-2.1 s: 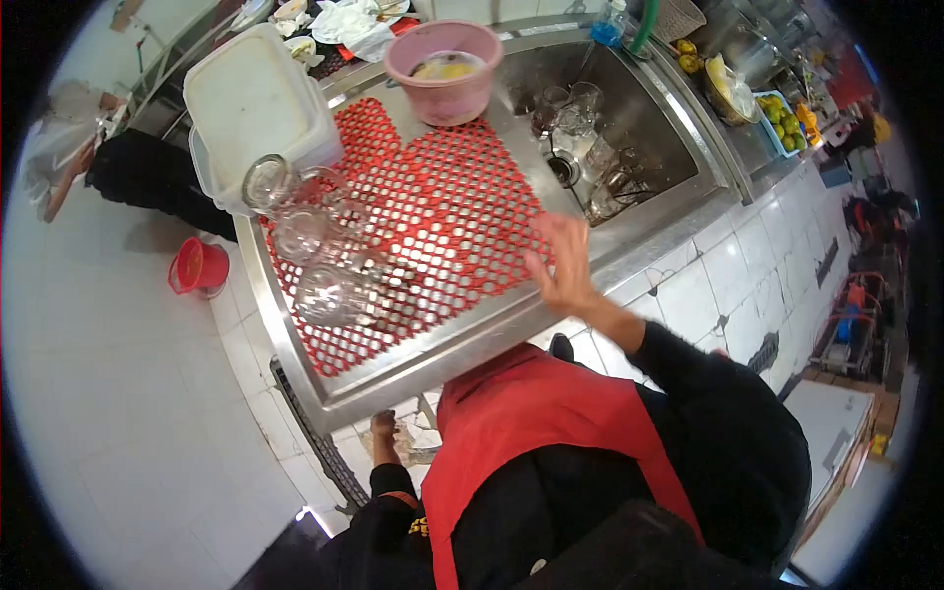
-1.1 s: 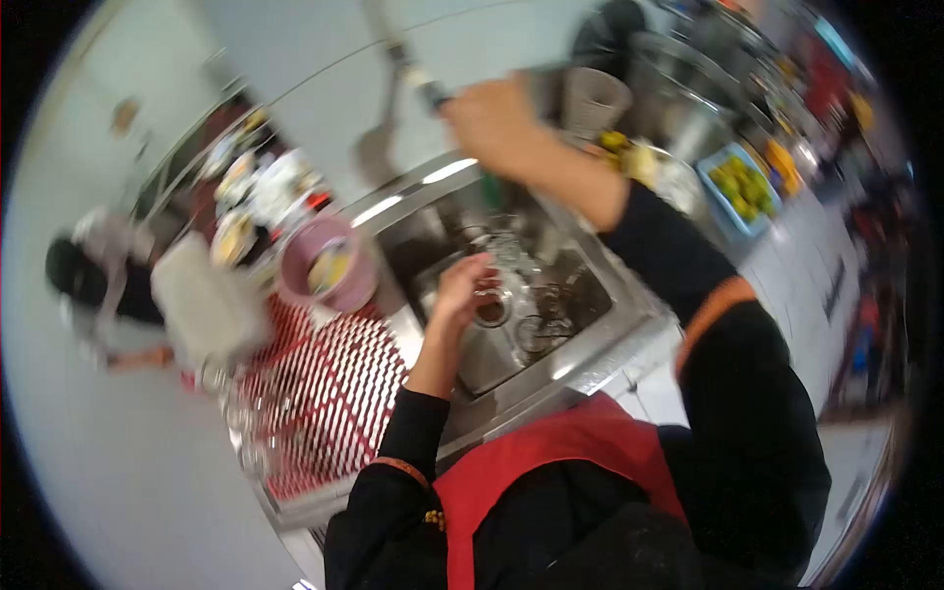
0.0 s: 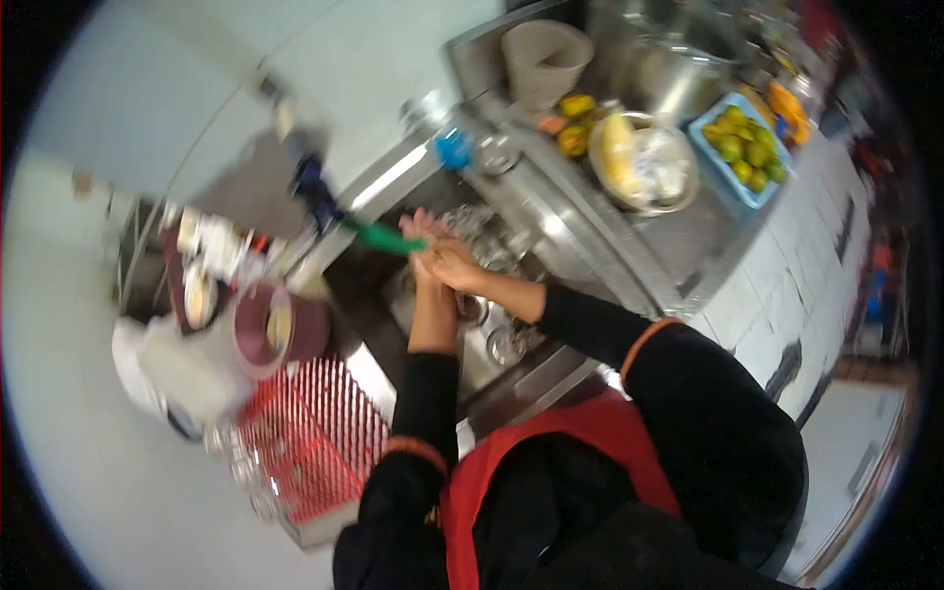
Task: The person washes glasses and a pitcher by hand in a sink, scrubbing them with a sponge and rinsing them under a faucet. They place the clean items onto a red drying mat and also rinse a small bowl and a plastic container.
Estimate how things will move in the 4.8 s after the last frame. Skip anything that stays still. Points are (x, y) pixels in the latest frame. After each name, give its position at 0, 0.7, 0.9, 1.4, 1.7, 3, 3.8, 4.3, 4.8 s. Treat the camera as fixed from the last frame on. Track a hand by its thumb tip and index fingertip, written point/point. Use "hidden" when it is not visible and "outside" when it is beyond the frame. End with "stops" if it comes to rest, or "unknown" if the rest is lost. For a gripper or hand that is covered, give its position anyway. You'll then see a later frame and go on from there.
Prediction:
green and yellow sponge: (277, 327) (277, 327) (277, 327) (277, 327) (277, 327) (277, 339) (265, 319) (364, 338) (437, 350)
clear glass mug: hidden hidden hidden hidden hidden (432, 361) (389, 342) (423, 349) (413, 371)
left hand: (401, 220)/(422, 210) (403, 238)/(419, 222) (372, 247)/(400, 231) (447, 253)/(455, 254) (432, 245)/(453, 244) (468, 310)/(455, 285) (337, 334)/(337, 315) (418, 332)/(426, 331) (401, 327)/(404, 328)
right hand: (419, 254)/(422, 237) (416, 240)/(416, 224) (408, 219)/(412, 231) (447, 249)/(446, 234) (439, 244)/(437, 231) (275, 337)/(256, 344) (228, 313)/(248, 288) (444, 353)/(437, 349) (430, 348)/(429, 338)

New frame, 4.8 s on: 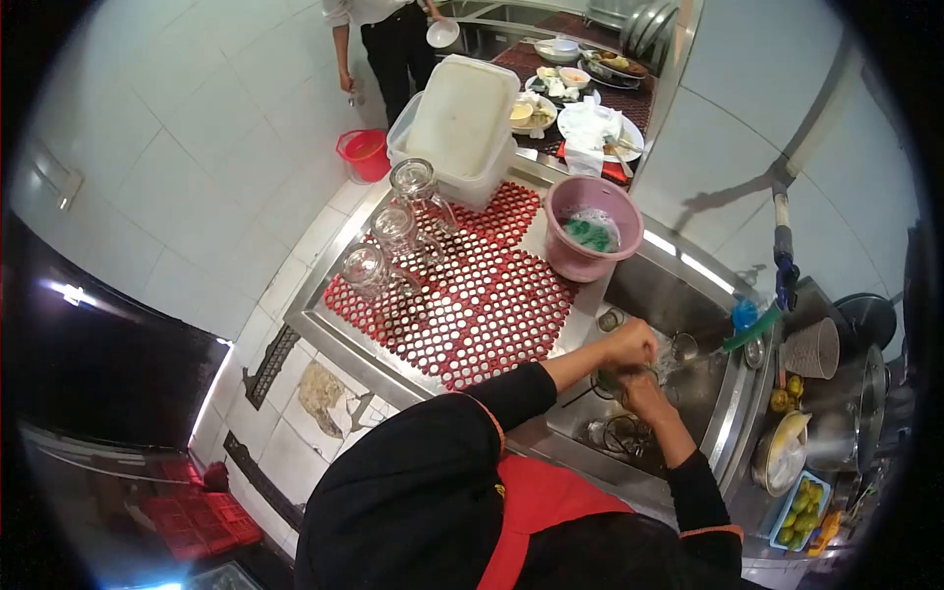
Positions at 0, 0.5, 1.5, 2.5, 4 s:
green and yellow sponge: (608, 383) (636, 382) (674, 364) (660, 351) (690, 383)
clear glass mug: (612, 381) (641, 390) (657, 403) (573, 387) hidden
clear glass mug: (683, 348) (683, 348) (683, 348) (683, 353) (654, 338)
left hand: (649, 355)/(650, 359) (642, 349)/(651, 349) (659, 351)/(660, 352) (577, 371)/(578, 362) (692, 368)/(690, 364)
right hand: (620, 381)/(622, 374) (648, 365)/(651, 373) (694, 354)/(679, 351) (670, 334)/(673, 330) (700, 381)/(699, 378)

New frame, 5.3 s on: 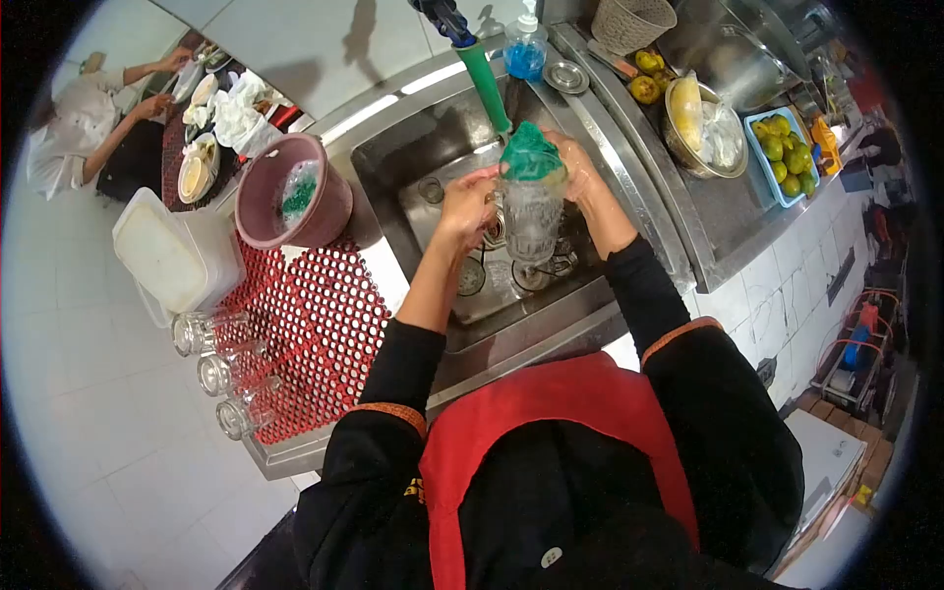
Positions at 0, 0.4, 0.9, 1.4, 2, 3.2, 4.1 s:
green and yellow sponge: (528, 153) (511, 219) (566, 212) (533, 213) (563, 246) (572, 247) (566, 201)
clear glass mug: (531, 214) (492, 190) (442, 203) (429, 219) stops
clear glass mug: (533, 273) (533, 273) (533, 273) (533, 273) (533, 273) (517, 255) (509, 241)
long thin metal spoon: (549, 274) (549, 274) (549, 274) (549, 274) (549, 274) (523, 259) (530, 177)
left hand: (496, 182)/(503, 178) (447, 149)/(453, 163) (436, 210)/(428, 207) (443, 230)/(423, 223) (526, 240)/(512, 236) (522, 269)/(522, 282) (502, 218)/(503, 230)
right hand: (541, 134)/(529, 133) (493, 187)/(490, 194) (557, 193)/(536, 172) (533, 202)/(530, 198) (557, 227)/(559, 224) (544, 267)/(543, 260) (550, 177)/(558, 182)

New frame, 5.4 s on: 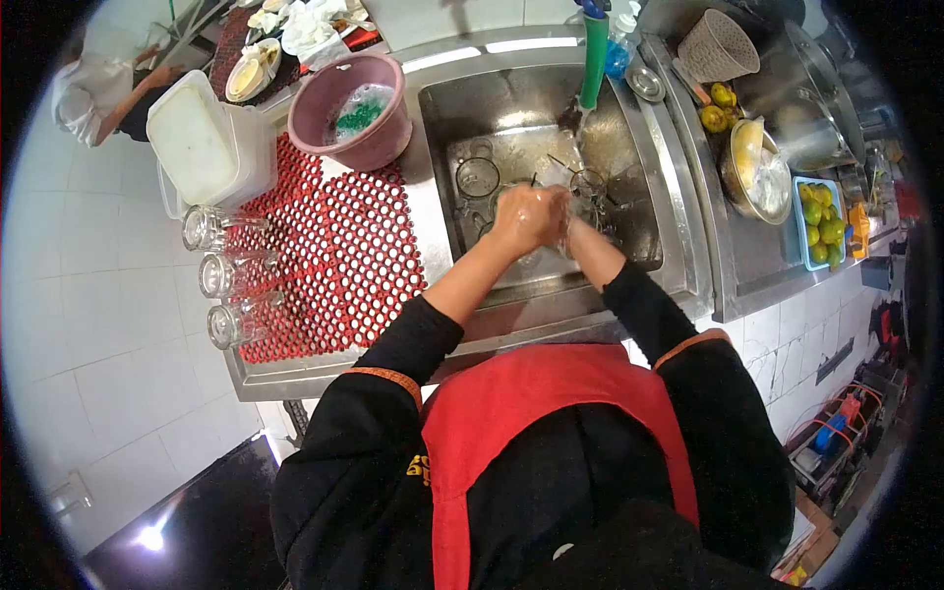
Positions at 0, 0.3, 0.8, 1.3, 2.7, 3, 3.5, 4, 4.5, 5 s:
green and yellow sponge: hidden (548, 144) (574, 179) (554, 219) (324, 101) (332, 93) (345, 83) (428, 108) (523, 142) (551, 134)
clear glass mug: (540, 236) (542, 196) (566, 231) (560, 252) stops
small clear drinking glass: (481, 149) (481, 149) (481, 149) (481, 149) hidden (484, 179) (413, 145) (432, 118) (500, 133) (521, 137)
left hand: (560, 202)/(561, 200) (512, 150)/(526, 155) (552, 148)/(553, 155) (550, 182)/(551, 187) (491, 107)/(496, 98) (504, 147)/(514, 131) (426, 130)/(441, 137) (416, 94)/(436, 92) (489, 118)/(491, 118) (501, 121)/(507, 131)
right hand: (509, 189)/(501, 189) (543, 169)/(537, 157) (574, 186)/(562, 170) (569, 237)/(563, 225) (342, 93)/(319, 87) (369, 141)/(354, 135) (361, 77)/(353, 72) (444, 105)/(420, 95) (516, 138)/(514, 146) (530, 140)/(550, 134)

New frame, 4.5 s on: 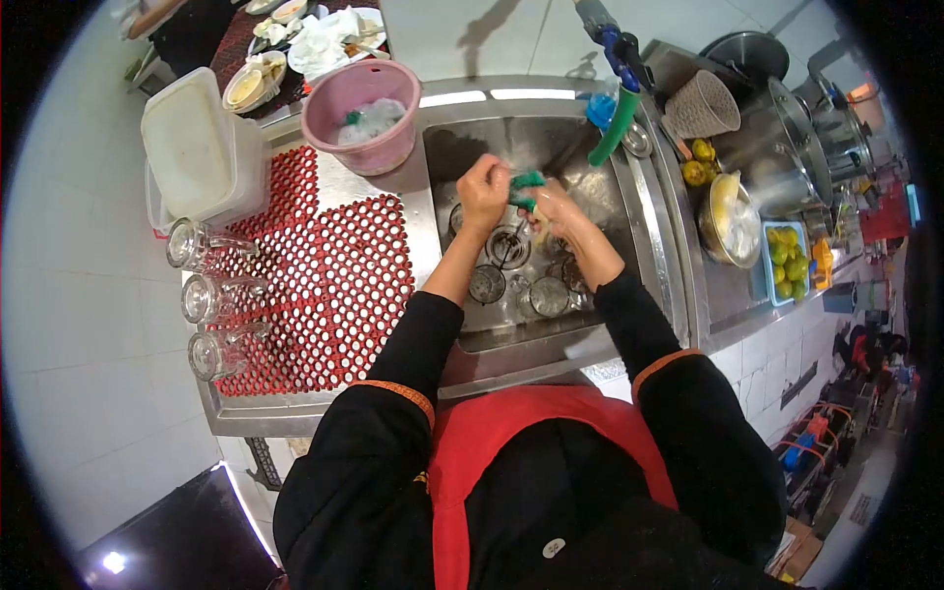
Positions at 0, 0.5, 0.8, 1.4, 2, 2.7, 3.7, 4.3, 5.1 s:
green and yellow sponge: (527, 192) (554, 186) (546, 181) (542, 181) (570, 166) (630, 242) (644, 244) (602, 212) (606, 204)
clear glass mug: (562, 242) (562, 242) (562, 242) (562, 242) (562, 242) (562, 242) (562, 242) (562, 242) (519, 235)
small clear drinking glass: (513, 183) (522, 186) (534, 200) (530, 187) (529, 201) stops
left hand: (501, 166)/(501, 167) (503, 168)/(508, 179) (533, 183)/(540, 193) (538, 204)/(543, 218) (565, 234)/(566, 229) (604, 239)/(606, 233) (616, 237)/(617, 234) (555, 233)/(546, 227) (572, 206)/(566, 206)
right hand: (520, 188)/(517, 195) (534, 190)/(553, 186) (538, 176)/(545, 182) (540, 184)/(543, 180) (569, 178)/(570, 172) (643, 243)/(642, 241) (640, 234)/(643, 228) (570, 213)/(569, 210) (614, 187)/(613, 183)

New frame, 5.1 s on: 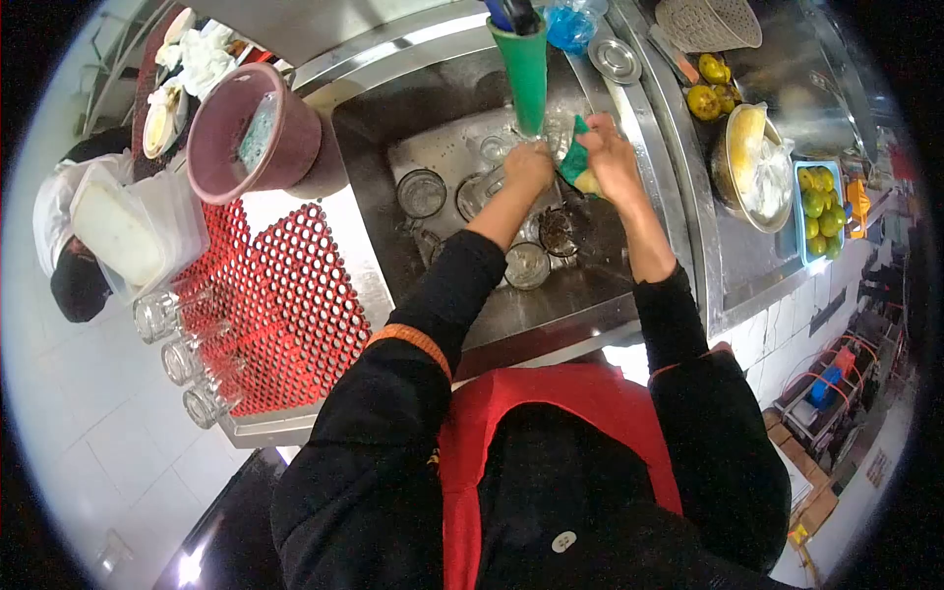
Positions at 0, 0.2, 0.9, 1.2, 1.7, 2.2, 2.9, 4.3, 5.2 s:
green and yellow sponge: (578, 159) (593, 176) (455, 233) (498, 276) (550, 194) (552, 204) (633, 267) (516, 297) (507, 204)
clear glass mug: (487, 192) (473, 200) (474, 247) (514, 272) (546, 215) (551, 236) (457, 110) (453, 134) (453, 134)
bunch of metal spoons: (559, 232) (559, 232) (559, 232) (559, 232) (559, 232) (559, 232) (559, 232) (517, 244) (492, 229)
left hand: (541, 155)/(536, 155) (545, 172)/(534, 169) (534, 254)/(543, 251) (508, 219)/(517, 214) (522, 197)/(529, 182) (505, 167)/(516, 163) (451, 107)/(448, 111) (534, 235)/(542, 241) (525, 252)/(506, 238)
right hand: (586, 136)/(587, 128) (598, 158)/(597, 145) (467, 264)/(463, 248) (499, 261)/(504, 261) (548, 217)/(549, 203) (550, 196)/(526, 189) (599, 269)/(586, 214) (533, 302)/(511, 290) (510, 197)/(516, 180)

